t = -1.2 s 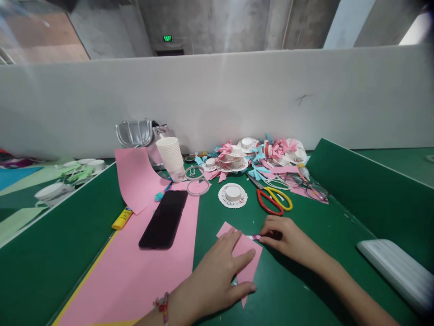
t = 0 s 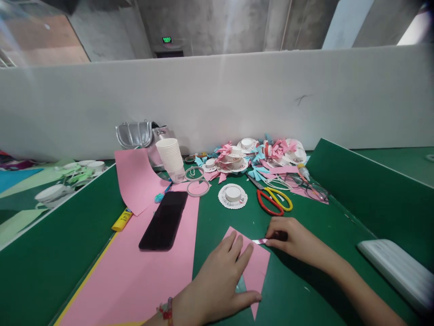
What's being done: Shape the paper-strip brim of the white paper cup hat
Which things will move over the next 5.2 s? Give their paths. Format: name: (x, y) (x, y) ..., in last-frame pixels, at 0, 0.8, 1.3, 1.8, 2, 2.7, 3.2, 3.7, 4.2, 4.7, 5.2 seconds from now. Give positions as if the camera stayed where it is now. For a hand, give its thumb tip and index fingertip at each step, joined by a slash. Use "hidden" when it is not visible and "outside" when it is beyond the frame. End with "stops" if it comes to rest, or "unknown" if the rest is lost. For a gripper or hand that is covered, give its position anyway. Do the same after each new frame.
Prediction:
pink craft knife: (274, 240) (268, 236) (265, 235) (263, 234) (262, 233) (257, 228) (255, 227) (263, 222) (294, 238) stops
pink paper offcut strip: hidden hidden hidden hidden hidden hidden hidden hidden hidden (254, 220) (283, 194)
left hand: (263, 307)/(257, 248) (262, 306)/(257, 248) (264, 305)/(257, 248) (262, 305)/(256, 249) (262, 304)/(256, 249) (261, 306)/(258, 248) (257, 305)/(257, 248) (256, 306)/(257, 248) (259, 305)/(244, 240) (241, 251)/(227, 211) (250, 276)/(239, 222)
right hand: (265, 241)/(269, 244) (260, 237)/(263, 241) (255, 233)/(257, 239) (253, 232)/(252, 236) (252, 231)/(252, 236) (246, 227)/(246, 232) (244, 224)/(244, 231) (254, 218)/(254, 224) (251, 263)/(249, 239) (260, 228)/(262, 232) (275, 208)/(274, 209)

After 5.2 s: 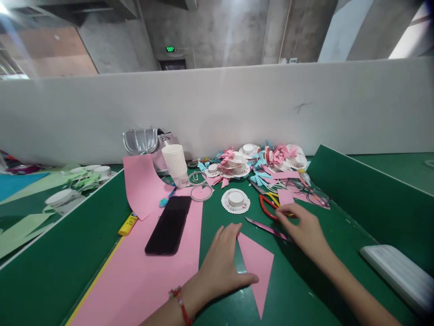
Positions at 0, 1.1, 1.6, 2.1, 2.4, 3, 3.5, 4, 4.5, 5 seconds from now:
folded pink paper square: (258, 265) (238, 227) (241, 222) (241, 218) (243, 217) (247, 224) (240, 219) (243, 218) (248, 217) (252, 223)
left hand: (255, 280)/(244, 226) (230, 214)/(230, 223) (237, 217)/(238, 225) (235, 213)/(231, 213) (238, 216)/(234, 214) (249, 225)/(250, 213) (242, 220)/(239, 215) (239, 224)/(241, 214) (239, 218)/(235, 205) (248, 227)/(245, 235)
right hand: (279, 213)/(277, 213) (253, 220)/(254, 229) (252, 220)/(254, 229) (252, 221)/(255, 230) (254, 220)/(255, 228) (253, 229)/(267, 237) (263, 222)/(258, 218) (257, 229)/(249, 229) (254, 226)/(253, 228) (260, 222)/(260, 221)

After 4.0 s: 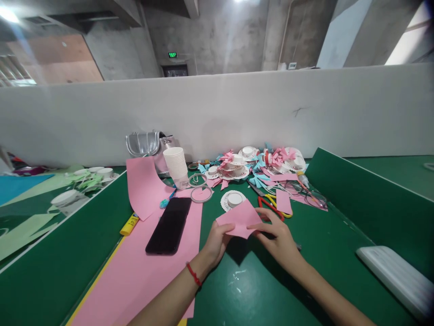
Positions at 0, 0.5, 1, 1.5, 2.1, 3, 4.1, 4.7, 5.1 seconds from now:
folded pink paper square: (241, 219) (246, 218) (250, 224) (254, 227) (253, 232) (254, 233) (253, 234) stops
left hand: (237, 225)/(239, 215) (237, 218)/(233, 206) (246, 228)/(243, 235) (250, 229)/(235, 205) (257, 233)/(255, 230) (257, 233)/(250, 236) (257, 234)/(251, 233) stops
right hand: (255, 230)/(247, 229) (252, 227)/(250, 229) (257, 222)/(258, 222) (261, 221)/(266, 226) (260, 223)/(259, 223) (260, 223)/(259, 221) (259, 223)/(257, 221) (259, 224)/(255, 223) (258, 223)/(254, 223)

